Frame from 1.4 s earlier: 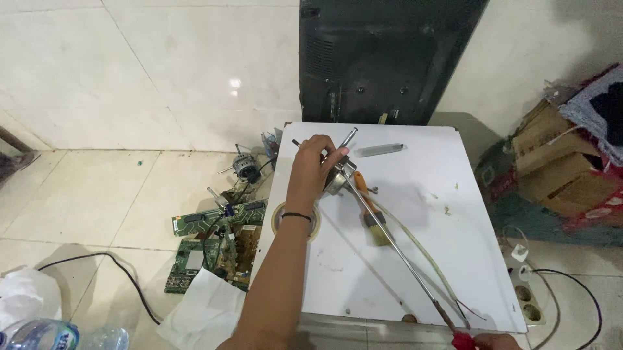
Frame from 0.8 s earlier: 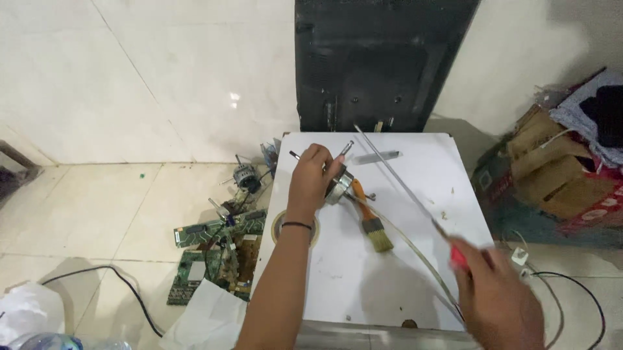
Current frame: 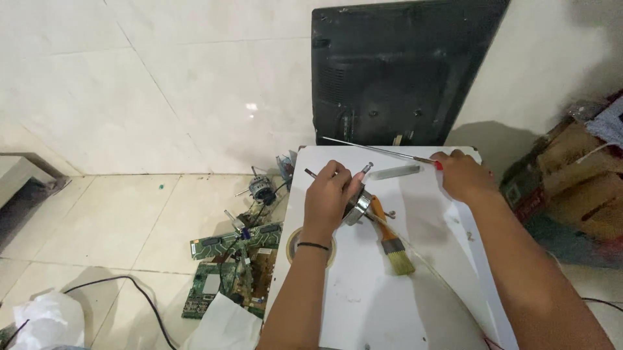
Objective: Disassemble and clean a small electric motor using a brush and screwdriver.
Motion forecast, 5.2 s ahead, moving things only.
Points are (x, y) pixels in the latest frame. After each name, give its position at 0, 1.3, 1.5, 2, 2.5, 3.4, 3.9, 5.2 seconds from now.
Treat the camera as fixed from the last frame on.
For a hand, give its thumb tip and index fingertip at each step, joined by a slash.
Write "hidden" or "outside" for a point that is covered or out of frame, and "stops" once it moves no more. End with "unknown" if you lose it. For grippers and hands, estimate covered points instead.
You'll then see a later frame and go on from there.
small metal screw: hidden hidden hidden hidden (356, 195) (351, 199) (354, 197) (359, 235)
left hand: (364, 175)/(347, 193) (353, 173)/(339, 193) (349, 174)/(340, 188) (352, 195)/(355, 186) (347, 191)/(348, 183) (349, 187)/(345, 182) (347, 191)/(345, 183) (350, 186)/(344, 178)
right hand: (448, 171)/(436, 160) (349, 228)/(353, 184) (348, 216)/(353, 180) (355, 211)/(364, 182) (358, 197)/(362, 191) (357, 198)/(361, 195) (361, 197)/(363, 194) (349, 217)/(360, 175)

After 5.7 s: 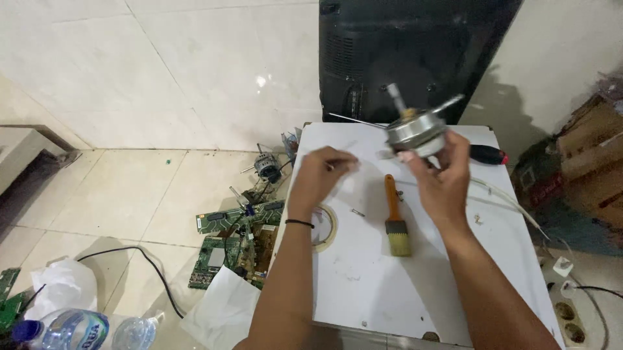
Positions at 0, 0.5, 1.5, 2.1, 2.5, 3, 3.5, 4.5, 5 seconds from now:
motor front housing with rotor shaft: (412, 123) (394, 146) (330, 153) (346, 162) (336, 164) (328, 164) (311, 161) (329, 156) (315, 163)
round metal motor end cap: (423, 143) (411, 161) (380, 173) (388, 167) (392, 163) (433, 154) (416, 163) (428, 158) (404, 169)
stator with copper windings: (418, 134) (407, 153) (357, 169) (358, 181) (356, 188) stops
left hand: (352, 171)/(355, 162) (352, 165)/(357, 160) (317, 134)/(313, 131) (331, 144)/(327, 143) (324, 148)/(330, 148) (311, 147)/(324, 147) (287, 142)/(297, 145) (327, 141)/(305, 146) (421, 208)/(398, 130)
right hand: (403, 156)/(440, 133) (388, 176)/(422, 143) (364, 195)/(386, 148) (389, 169)/(391, 144) (396, 161)/(395, 142) (447, 142)/(441, 140) (406, 161)/(417, 137) (457, 135)/(418, 148) (440, 153)/(415, 163)

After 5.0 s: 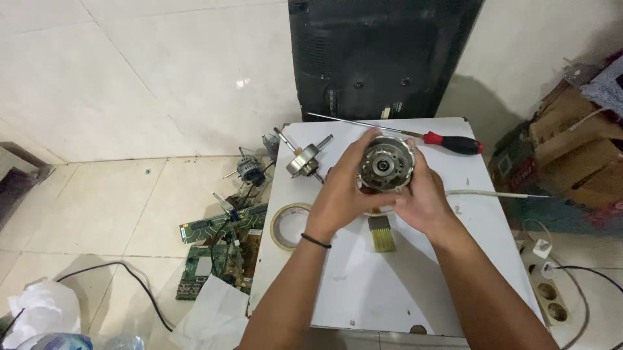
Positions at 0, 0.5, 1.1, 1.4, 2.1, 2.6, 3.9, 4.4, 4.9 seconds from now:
round metal motor end cap: (385, 164) (320, 142) (308, 139) (307, 140) (320, 147) (334, 166) stops
paintbrush with orange handle: (379, 221) (379, 221) (379, 221) (379, 221) (379, 214) (402, 151) (389, 169) (392, 159) (390, 157)
grey-white sleeved cable: (456, 192) (444, 196) (423, 169) (459, 163) stops
left hand: (402, 202)/(375, 126) (350, 149)/(299, 118) (341, 143)/(282, 121) (338, 141)/(285, 118) (343, 148)/(301, 115) (302, 137)/(334, 131) (316, 145)/(346, 136) (314, 145)/(346, 132) (313, 148)/(343, 131)
right hand: (419, 146)/(396, 157) (370, 222)/(376, 209) (366, 164)/(365, 156) (370, 185)/(378, 176) (366, 220)/(383, 198) (407, 145)/(409, 142) (395, 161)/(387, 161) (402, 152)/(394, 147) (395, 157)/(392, 153)

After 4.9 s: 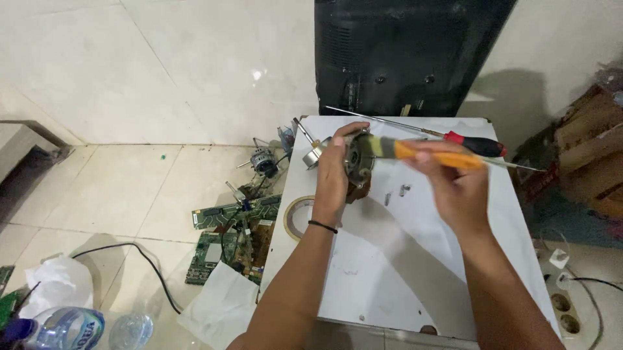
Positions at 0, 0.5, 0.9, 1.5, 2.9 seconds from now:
paintbrush with orange handle: (421, 153) (423, 152) (404, 172) (425, 153) (440, 154)
right hand: (419, 154)/(416, 149) (428, 149)/(422, 141) (409, 162)/(399, 163) (433, 149)/(424, 143) (462, 138)/(457, 140)

